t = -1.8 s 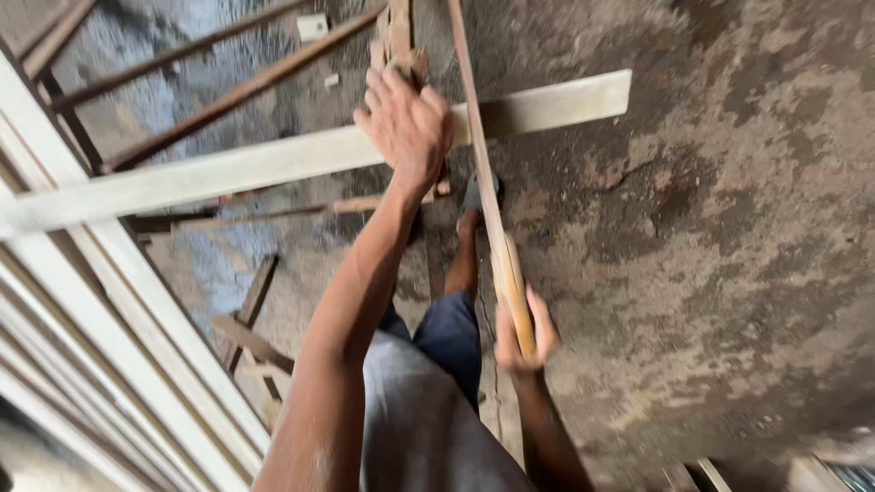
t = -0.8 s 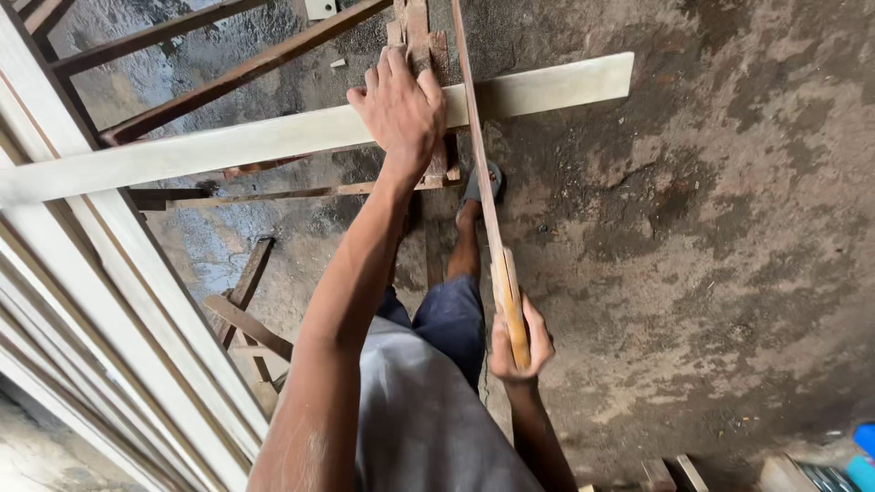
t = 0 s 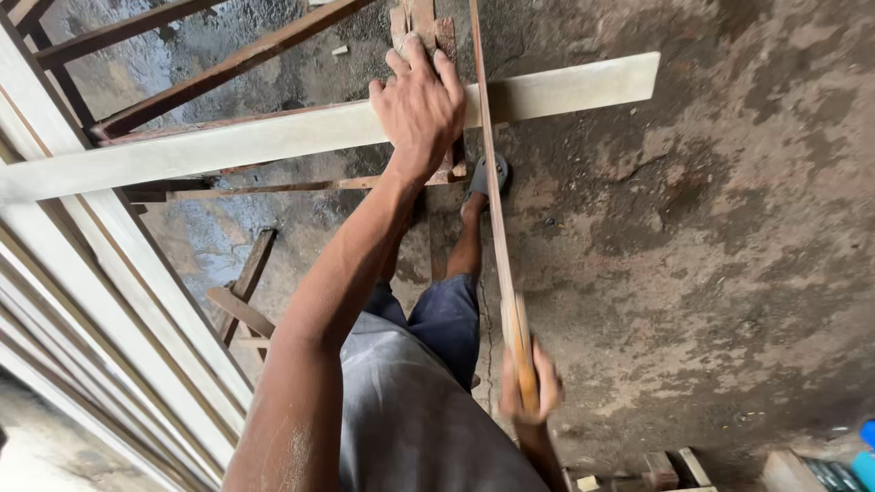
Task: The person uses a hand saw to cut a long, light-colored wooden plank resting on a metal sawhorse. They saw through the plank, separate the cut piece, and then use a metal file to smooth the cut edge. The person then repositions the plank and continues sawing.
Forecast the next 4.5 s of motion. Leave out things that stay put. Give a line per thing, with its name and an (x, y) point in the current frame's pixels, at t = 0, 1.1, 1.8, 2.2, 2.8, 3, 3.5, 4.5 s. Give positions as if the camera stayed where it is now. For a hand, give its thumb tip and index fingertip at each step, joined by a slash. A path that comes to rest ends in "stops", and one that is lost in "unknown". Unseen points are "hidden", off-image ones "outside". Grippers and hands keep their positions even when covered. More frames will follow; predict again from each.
hand saw with wooden handle: (496, 212) (492, 161) (494, 181) (504, 209) (492, 122) (499, 229) (495, 173) (524, 247)
long pale wooden plank: (314, 131) (316, 133) (316, 134) (305, 136) (314, 135) (303, 136) (310, 136) (237, 145)
right hand: (505, 332)/(525, 319) (503, 309)/(522, 288) (508, 289)/(527, 274) (508, 323)/(519, 315) (503, 289)/(520, 268) (504, 330)/(526, 315) (502, 299)/(522, 282) (555, 408)/(578, 396)

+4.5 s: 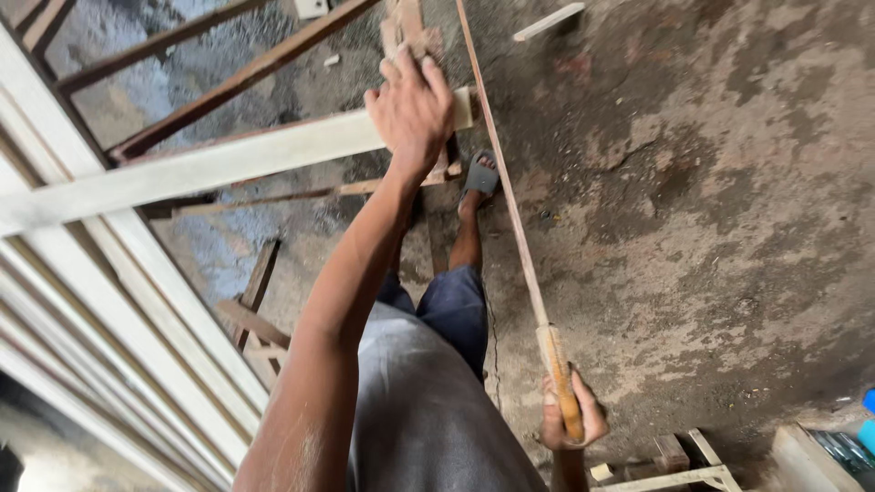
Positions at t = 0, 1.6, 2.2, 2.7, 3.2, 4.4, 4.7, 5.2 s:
hand saw with wooden handle: (520, 239) (648, 48) (628, 57) stops
long pale wooden plank: (239, 160) hidden hidden (255, 143) (227, 152) (243, 170) (254, 164) (265, 161)
short pale wooden offcut: (548, 22) (548, 22) (581, 33) (560, 46) (541, 41) (401, 149) (387, 158) (369, 166)
right hand: (559, 390)/(580, 377) (592, 108)/(589, 82) outside/(606, 1) (595, 10)/outside (526, 91)/(546, 10) (465, 150)/(471, 89) (461, 155)/(466, 89) (456, 161)/(460, 95)

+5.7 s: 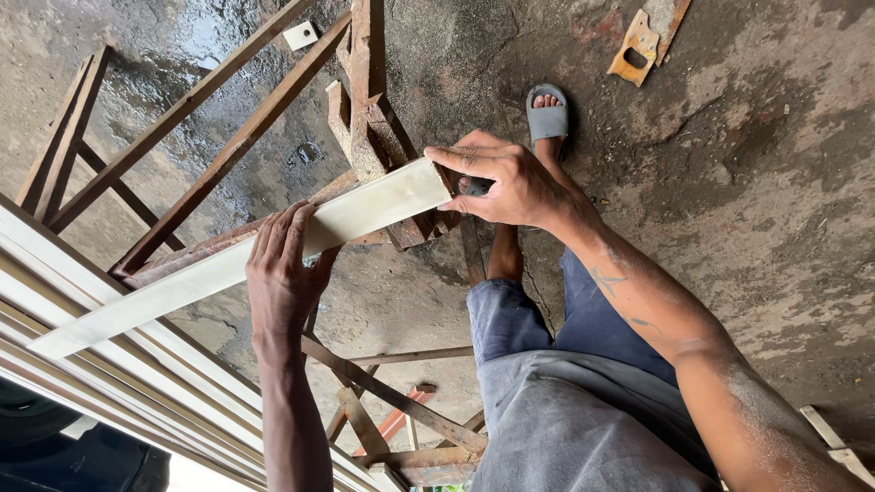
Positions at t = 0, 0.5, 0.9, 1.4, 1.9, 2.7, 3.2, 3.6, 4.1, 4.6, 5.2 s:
long pale wooden plank: (235, 265) (236, 264) (238, 264) (238, 264) (238, 265) (240, 263) (220, 269) (224, 260) (161, 288) stops
short pale wooden offcut: (379, 204) (381, 203) (382, 203) (382, 203) (381, 203) (385, 196) (388, 190) (397, 170) (379, 155) stops
broad steel machete knife: hidden hidden hidden hidden hidden hidden hidden hidden outside (465, 489) (492, 483)
left hand: (338, 243)/(311, 205) (341, 245)/(313, 204) (340, 244)/(313, 205) (338, 246)/(313, 206) (337, 247)/(313, 206) (345, 238)/(319, 201) (360, 223)/(329, 182) (370, 175)/(352, 134) (334, 145)/(278, 134) (467, 437)/(481, 450) (490, 439)/(512, 455)
right hand: (447, 211)/(429, 151) (450, 211)/(433, 152) (454, 207)/(435, 150) (433, 231)/(444, 159) (438, 207)/(444, 160) (450, 194)/(451, 156) (482, 171)/(486, 130) (500, 128)/(508, 81) outside (349, 224)/(320, 180) (373, 281)/(359, 265)

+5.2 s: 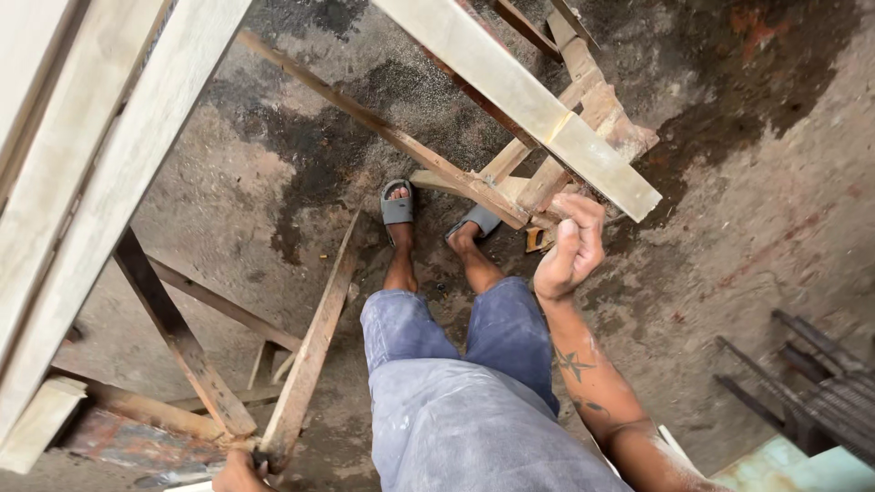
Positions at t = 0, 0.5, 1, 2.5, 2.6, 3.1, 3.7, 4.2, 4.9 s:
long pale wooden plank: (444, 34) (444, 34) (444, 34) (444, 34) (444, 34) (444, 34) outside (434, 27) (361, 0)
short pale wooden offcut: (606, 167) (606, 167) (606, 167) (606, 175) (602, 174) (598, 175) (579, 173) (582, 174) (529, 149)
broad steel machete knife: (191, 481) (314, 227) (861, 252) (661, 83) (659, 81) (639, 74) (750, 166) (747, 298) (724, 221)
left hand: (233, 426)/(234, 459) (364, 282)/(362, 286) (601, 240)/(608, 230) (675, 192)/(668, 145) (674, 193)/(660, 151) (677, 199)/(655, 181) (661, 198)/(642, 184) (573, 196)/(620, 141) (532, 155)/(568, 124)
right hand: (569, 224)/(559, 203) (468, 290)/(452, 275) (667, 309)/(627, 289) (574, 180)/(593, 165) (573, 178)/(592, 164) (552, 176)/(577, 161) (613, 237)/(631, 229) (629, 300)/(631, 302) (614, 225)/(617, 217)

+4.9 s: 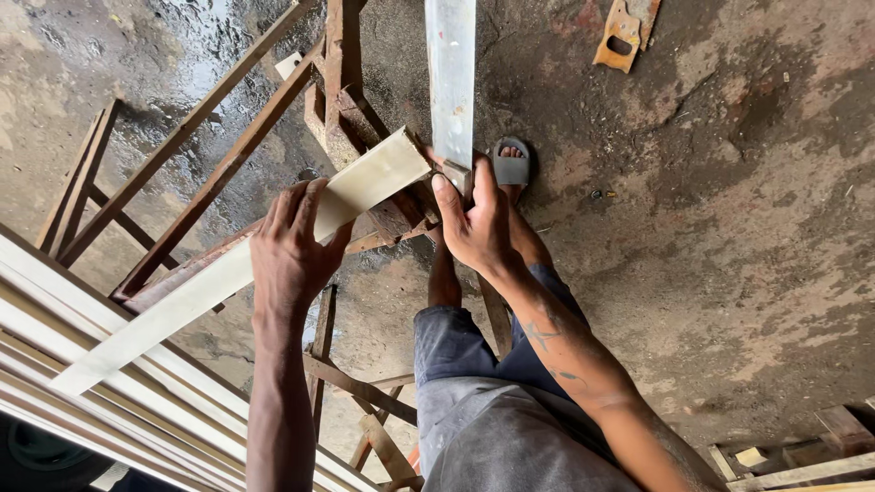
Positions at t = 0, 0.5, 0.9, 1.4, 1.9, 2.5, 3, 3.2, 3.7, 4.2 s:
long pale wooden plank: (232, 273) (232, 268) (266, 251) (283, 242) (275, 256) (275, 259) (93, 361) (105, 354) stops
short pale wooden offcut: (373, 178) (372, 174) (386, 166) (412, 158) (407, 161) (410, 161) (406, 158) (408, 160) (413, 157) (415, 157)
broad steel machete knife: (451, 75) (455, 82) (475, 94) (475, 257) (359, 263) (352, 246) (347, 246) (355, 247) (355, 243) (363, 238)
left hand: (347, 221)/(321, 182) (357, 221)/(328, 175) (336, 205)/(328, 180) (363, 204)/(358, 170) (380, 204)/(375, 180) (388, 197)/(384, 174) (382, 189)/(382, 167) (386, 184)/(386, 164) (387, 178)/(390, 157) (385, 174)/(390, 154)
right hand: (438, 181)/(444, 156) (426, 167)/(442, 161) (437, 158)/(453, 160) (452, 309)/(460, 319) (376, 332)/(380, 299) (371, 318)/(376, 288) (364, 309)/(366, 276) (367, 307)/(371, 273) (366, 301)/(372, 268) (374, 298)/(380, 268)

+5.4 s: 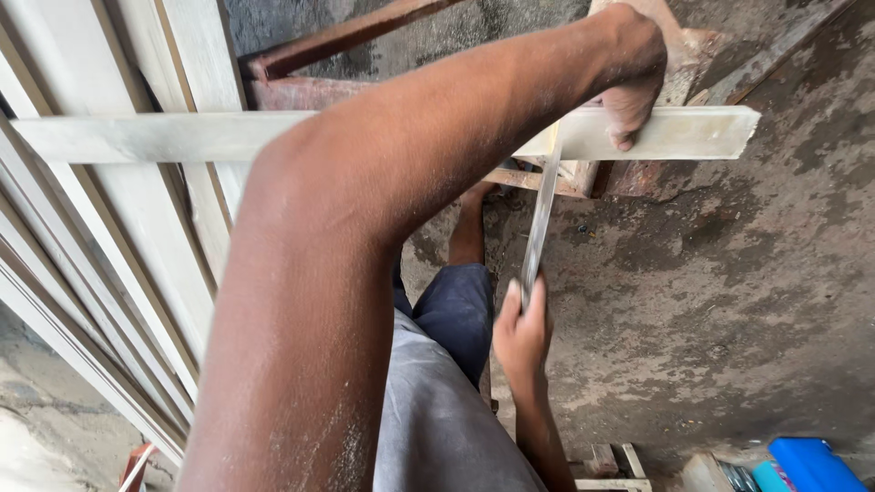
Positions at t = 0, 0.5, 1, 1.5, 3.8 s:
hand saw with wooden handle: (766, 61) (766, 61) (766, 61) hidden (693, 136)
long pale wooden plank: (260, 135) (388, 128) (388, 128) (388, 128) (659, 124)
short pale wooden offcut: (656, 134) (665, 126) (256, 25) (81, 218) hidden
broad steel machete knife: (543, 212) (577, 288) (603, 274) (175, 72) hidden
left hand: (624, 126)/(625, 112) (638, 131)/(635, 100) (297, 66)/(259, 9) (150, 234)/(117, 240) (546, 93)/(534, 42)
right hand: (516, 285)/(533, 266) (544, 334)/(556, 321) (559, 318)/(568, 296) (290, 204)/(258, 150) (670, 147)/(697, 142)

